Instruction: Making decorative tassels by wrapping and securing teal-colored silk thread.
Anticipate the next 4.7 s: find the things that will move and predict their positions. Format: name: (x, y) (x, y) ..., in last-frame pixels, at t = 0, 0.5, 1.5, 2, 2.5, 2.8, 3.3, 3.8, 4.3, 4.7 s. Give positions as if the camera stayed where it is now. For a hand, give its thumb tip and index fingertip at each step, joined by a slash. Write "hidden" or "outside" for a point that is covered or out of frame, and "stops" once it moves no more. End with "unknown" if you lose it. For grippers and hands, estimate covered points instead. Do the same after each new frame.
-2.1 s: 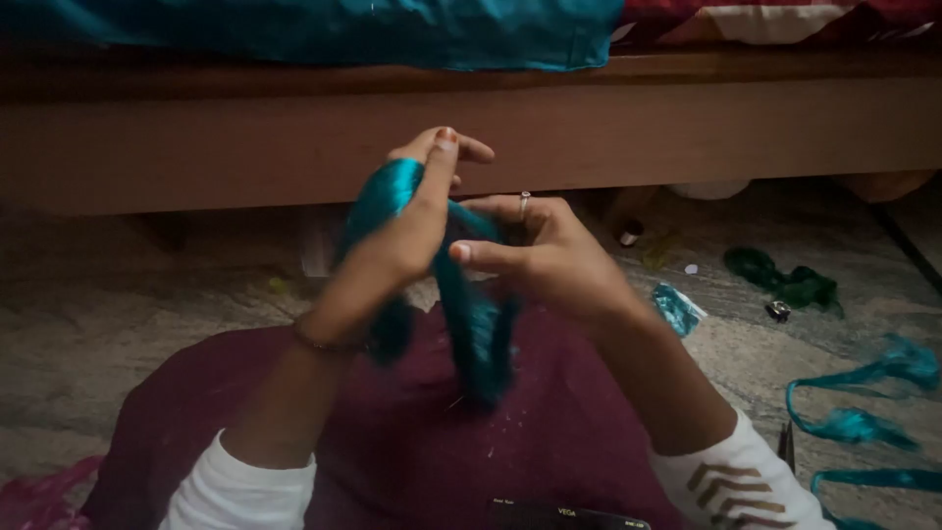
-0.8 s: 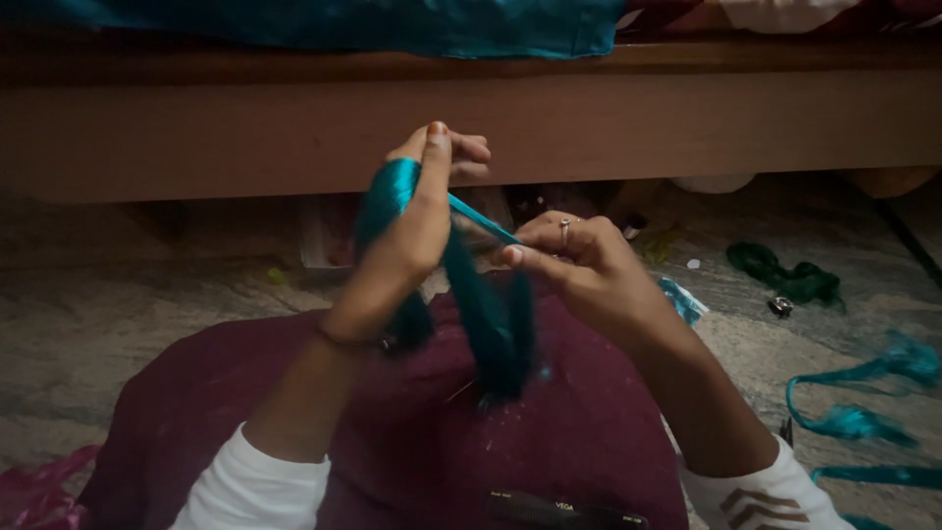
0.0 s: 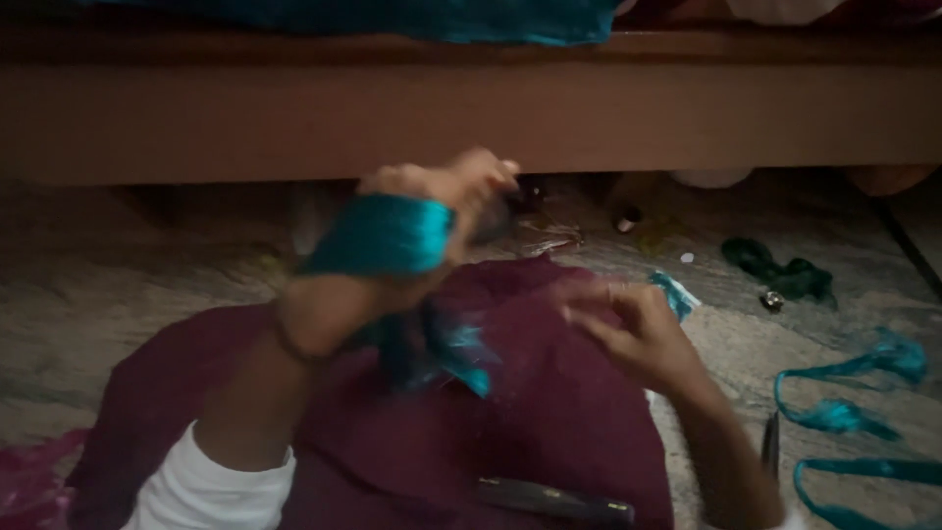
thick teal silk thread bundle: (390, 250) (373, 269) hidden hidden (383, 357) (453, 352) (439, 273) (398, 266) (383, 248) (378, 251)
thin teal silk thread strand: (473, 283) (456, 278) (749, 370) outside outside outside hidden hidden hidden hidden
left hand: (487, 185)/(503, 173) (403, 174)/(415, 156) unknown
right hand: (569, 334)/(558, 318) (492, 309)/(477, 317) outside outside outside (794, 473)/(814, 471) (479, 295)/(474, 279) (468, 284)/(464, 259) (465, 280)/(457, 272) (442, 269)/(438, 260)

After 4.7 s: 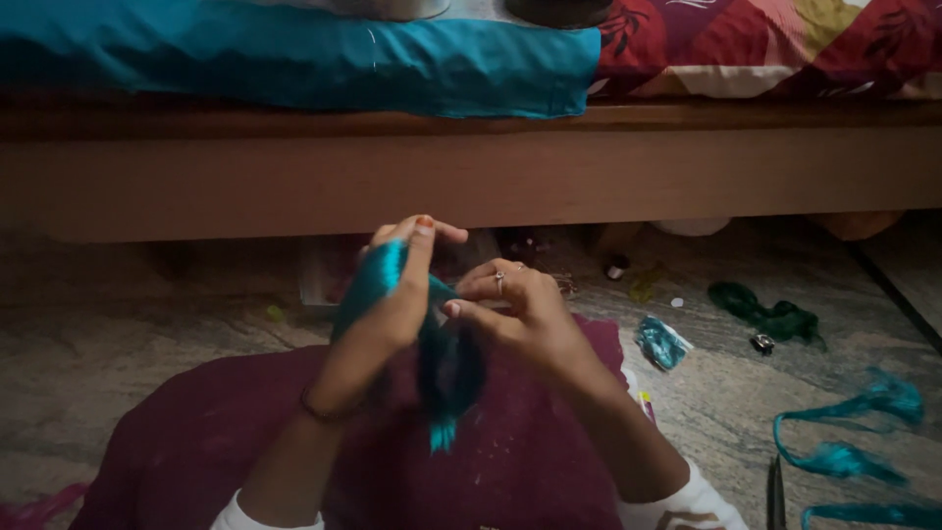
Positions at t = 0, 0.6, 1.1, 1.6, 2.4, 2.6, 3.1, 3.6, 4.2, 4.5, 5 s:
thick teal silk thread bundle: (395, 294) (391, 298) (395, 262) (402, 247) (397, 246) (403, 268) (381, 267) (408, 286) (346, 294) (337, 297) (395, 313)
thin teal silk thread strand: hidden hidden hidden hidden (469, 262) hidden hidden hidden (439, 326) (469, 351) (486, 376)
left hand: (422, 215)/(456, 237) (450, 223)/(479, 253) (450, 186)/(475, 217) (447, 161)/(481, 197) (429, 171)/(474, 202) (448, 186)/(489, 224) (434, 170)/(459, 215) (488, 212)/(493, 242) (334, 192)/(373, 208) (320, 202)/(353, 216) (413, 233)/(429, 247)
right hand: (452, 310)/(448, 302) (464, 322)/(455, 295) (460, 286)/(455, 279) (474, 276)/(466, 270) (489, 303)/(476, 312) (524, 446)/(495, 447) (568, 513)/(518, 436) (522, 295)/(516, 270) (497, 379)/(482, 388) (576, 425)/(567, 427) (543, 346)/(531, 317)

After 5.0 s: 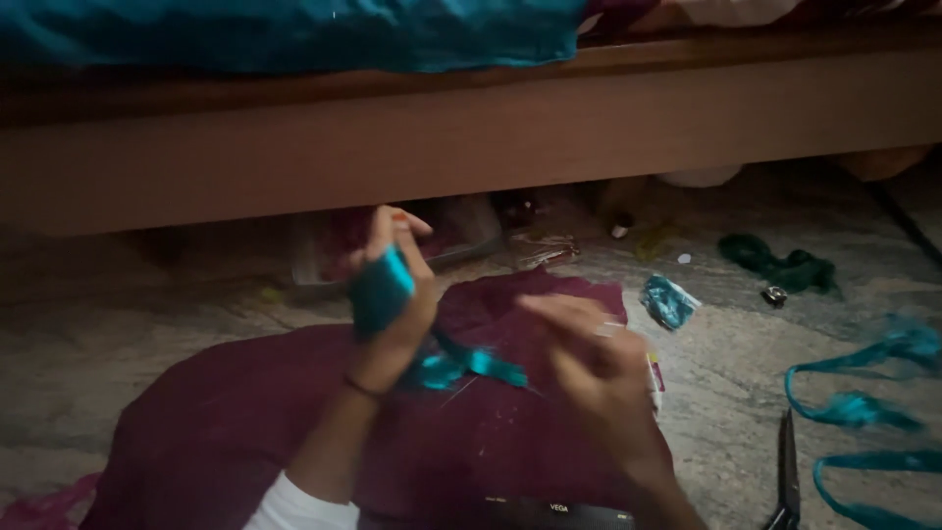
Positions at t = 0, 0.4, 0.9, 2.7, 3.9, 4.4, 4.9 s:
thick teal silk thread bundle: (386, 302) (380, 300) (466, 368) (460, 449) (435, 292) (416, 254) (413, 260)
thin teal silk thread strand: (486, 365) (448, 320) (559, 351) (921, 516) hidden hidden hidden
left hand: (399, 214)/(419, 228) (388, 216)/(416, 235) (473, 331)/(508, 338) (399, 394)/(433, 416) (479, 191)/(515, 212) (450, 159)/(491, 192) (448, 163)/(488, 197)
right hand: (547, 331)/(533, 301) (464, 340)/(445, 339) (601, 346)/(591, 344) outside (480, 310)/(468, 282) (486, 291)/(492, 283) (476, 288)/(465, 282)

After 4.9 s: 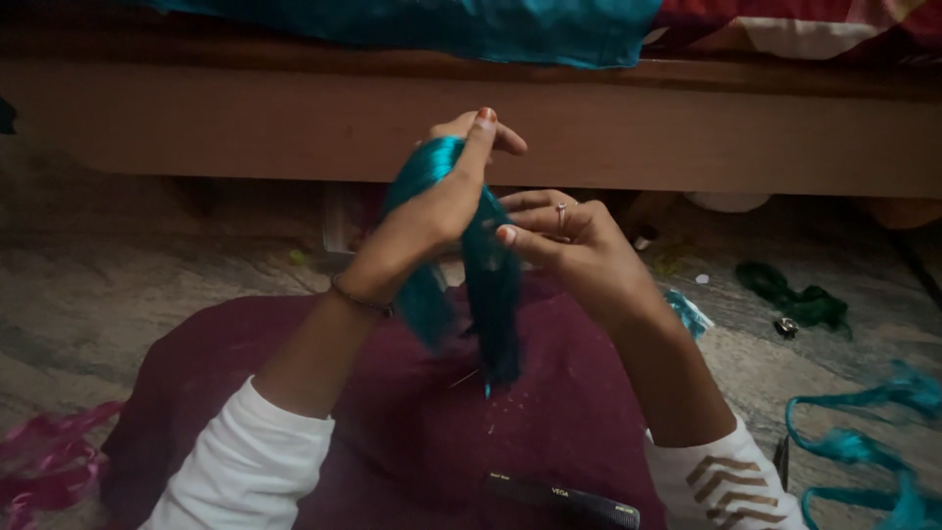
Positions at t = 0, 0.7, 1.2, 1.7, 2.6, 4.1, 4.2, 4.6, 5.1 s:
thick teal silk thread bundle: (442, 206) (441, 219) (437, 230) (427, 222) (431, 231) (351, 243) (346, 243) (325, 254) (347, 262)
left hand: (486, 111)/(517, 155) (486, 124)/(517, 167) (498, 147)/(517, 185) (469, 147)/(496, 183) (478, 155)/(499, 188) (404, 127)/(430, 153) (380, 119)/(413, 141) (325, 97)/(374, 123) (342, 102)/(391, 129)
right hand: (502, 235)/(490, 232) (507, 248)/(500, 244) (498, 252)/(487, 253) (506, 261)/(494, 264) (487, 242)/(466, 235) (535, 492)/(482, 455) (524, 477)/(491, 441) unknown

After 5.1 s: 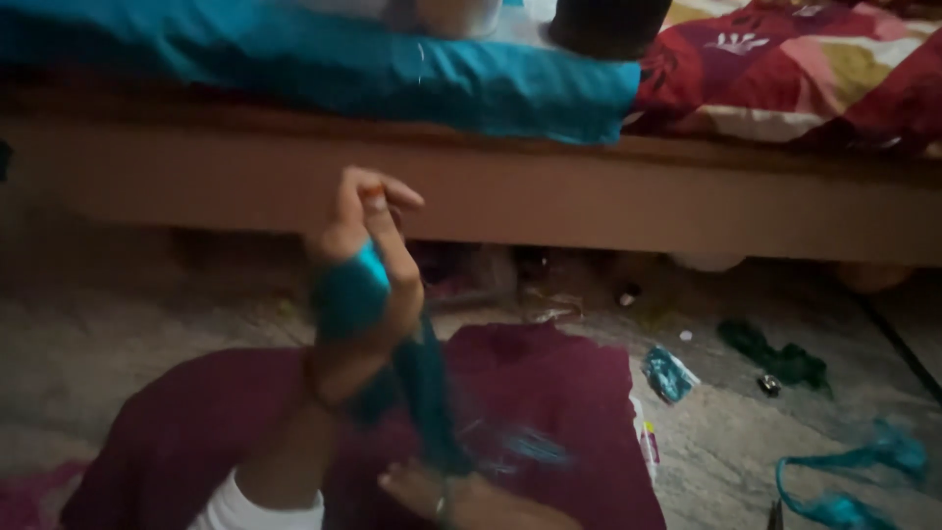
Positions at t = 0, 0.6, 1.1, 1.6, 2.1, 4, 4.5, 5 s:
thick teal silk thread bundle: (365, 309) (321, 274) (428, 329) (370, 303) (398, 341) hidden (396, 408) (415, 323)
thin teal silk thread strand: hidden hidden hidden (485, 346) (546, 393) outside outside hidden
left hand: (372, 174)/(407, 194) (333, 145)/(365, 161) (495, 247)/(496, 248) (386, 213)/(416, 220) (414, 264)/(431, 272) unknown
right hand: outside/(398, 485) (523, 480)/(507, 445) (488, 339)/(468, 327) (542, 403)/(529, 405) (657, 454)/(650, 452) outside outside (483, 334)/(473, 307)

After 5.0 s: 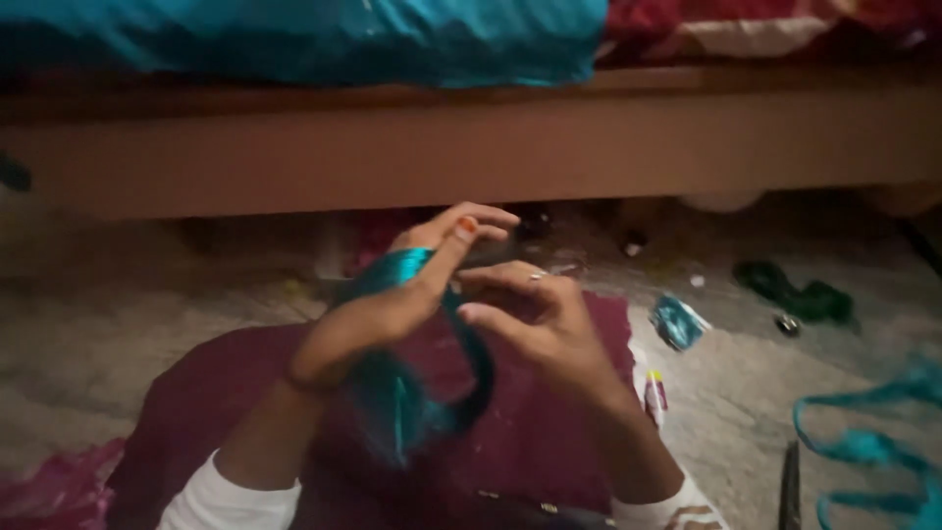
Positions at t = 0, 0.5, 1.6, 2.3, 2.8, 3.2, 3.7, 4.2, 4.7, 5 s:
thick teal silk thread bundle: (397, 302) (401, 258) (387, 243) (382, 247) (383, 247) (388, 248) (340, 247) (326, 249) (390, 281) (313, 268)
thin teal silk thread strand: hidden hidden hidden hidden (449, 249) (451, 251) hidden hidden hidden (433, 299)
left hand: (468, 214)/(507, 221) (446, 181)/(481, 193) (422, 156)/(453, 172) (422, 156)/(451, 174) (421, 157)/(451, 182) (419, 159)/(448, 182) (385, 132)/(429, 175) (393, 141)/(409, 143) (455, 215)/(456, 213) (328, 172)/(352, 182)
right hand: (474, 309)/(463, 281) (466, 268)/(466, 267) (459, 266)/(459, 269) (440, 270)/(425, 243) (455, 270)/(444, 273) (466, 273)/(466, 269) (479, 435)/(467, 417) (603, 436)/(586, 452) (444, 296)/(432, 293) (504, 345)/(493, 349)

